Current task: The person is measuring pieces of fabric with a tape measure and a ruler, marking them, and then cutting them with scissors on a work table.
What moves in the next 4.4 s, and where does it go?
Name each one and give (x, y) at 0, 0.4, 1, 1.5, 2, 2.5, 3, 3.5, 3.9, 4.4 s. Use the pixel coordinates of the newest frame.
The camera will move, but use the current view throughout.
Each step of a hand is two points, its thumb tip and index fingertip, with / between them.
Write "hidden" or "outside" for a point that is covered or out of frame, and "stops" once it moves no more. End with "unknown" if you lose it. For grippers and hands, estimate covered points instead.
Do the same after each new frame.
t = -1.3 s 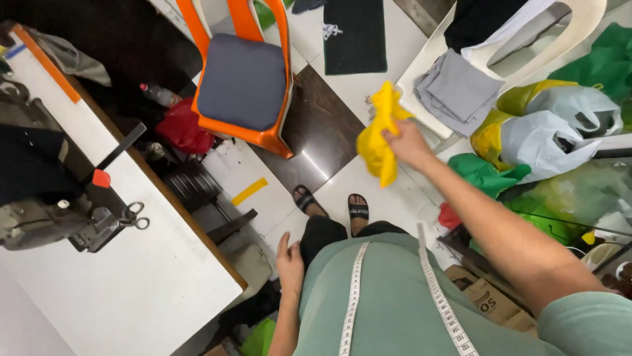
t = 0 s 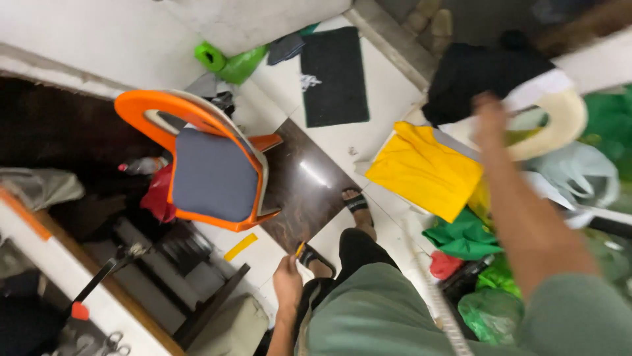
black T-shirt: (479, 77) (427, 113) (339, 174) (256, 232) outside outside outside outside outside outside
yellow pencil: (299, 251) (256, 286) (97, 302) (90, 326) stops
left hand: (294, 259)/(296, 259) (253, 291)/(257, 289) (111, 298)/(108, 302) (138, 350)/(106, 336) outside outside outside outside outside outside
right hand: (475, 106)/(475, 105) (257, 89)/(253, 88) unknown

